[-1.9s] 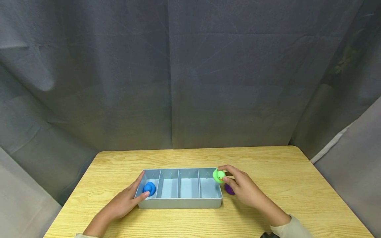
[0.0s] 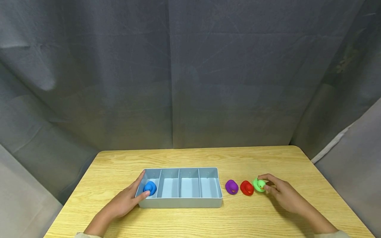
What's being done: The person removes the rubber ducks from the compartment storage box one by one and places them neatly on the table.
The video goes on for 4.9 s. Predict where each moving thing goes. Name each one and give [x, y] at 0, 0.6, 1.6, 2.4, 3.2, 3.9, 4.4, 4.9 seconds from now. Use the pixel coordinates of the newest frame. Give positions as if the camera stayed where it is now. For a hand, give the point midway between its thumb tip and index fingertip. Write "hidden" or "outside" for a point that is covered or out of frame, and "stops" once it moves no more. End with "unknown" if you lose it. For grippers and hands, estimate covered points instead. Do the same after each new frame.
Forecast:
right hand: [263, 181] [263, 183] [256, 175] [225, 174] [208, 172] [181, 178] [164, 182] [156, 184]

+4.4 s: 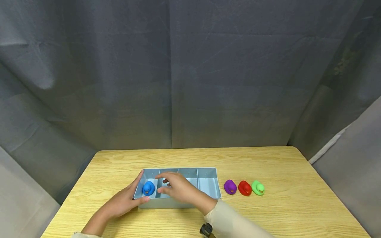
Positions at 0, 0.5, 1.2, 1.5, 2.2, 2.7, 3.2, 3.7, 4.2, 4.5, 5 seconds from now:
blue rubber duck: [148, 188] [148, 188] [148, 188] [148, 190] [147, 190] [147, 188] [148, 184] [159, 182] [172, 180] [178, 180] [191, 179]
right hand: [162, 182] [155, 184] [152, 185] [152, 186] [152, 184] [153, 182] [154, 179] [166, 178] [179, 176] [185, 176] [197, 175]

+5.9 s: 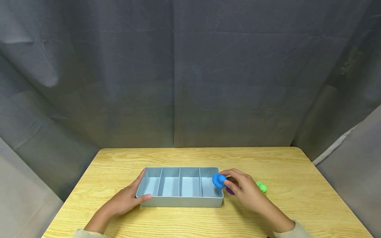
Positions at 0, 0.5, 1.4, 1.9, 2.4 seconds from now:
blue rubber duck: [219, 180] [239, 181] [270, 185] [275, 188] [274, 190]
right hand: [226, 177] [246, 178] [275, 180] [280, 183] [279, 186]

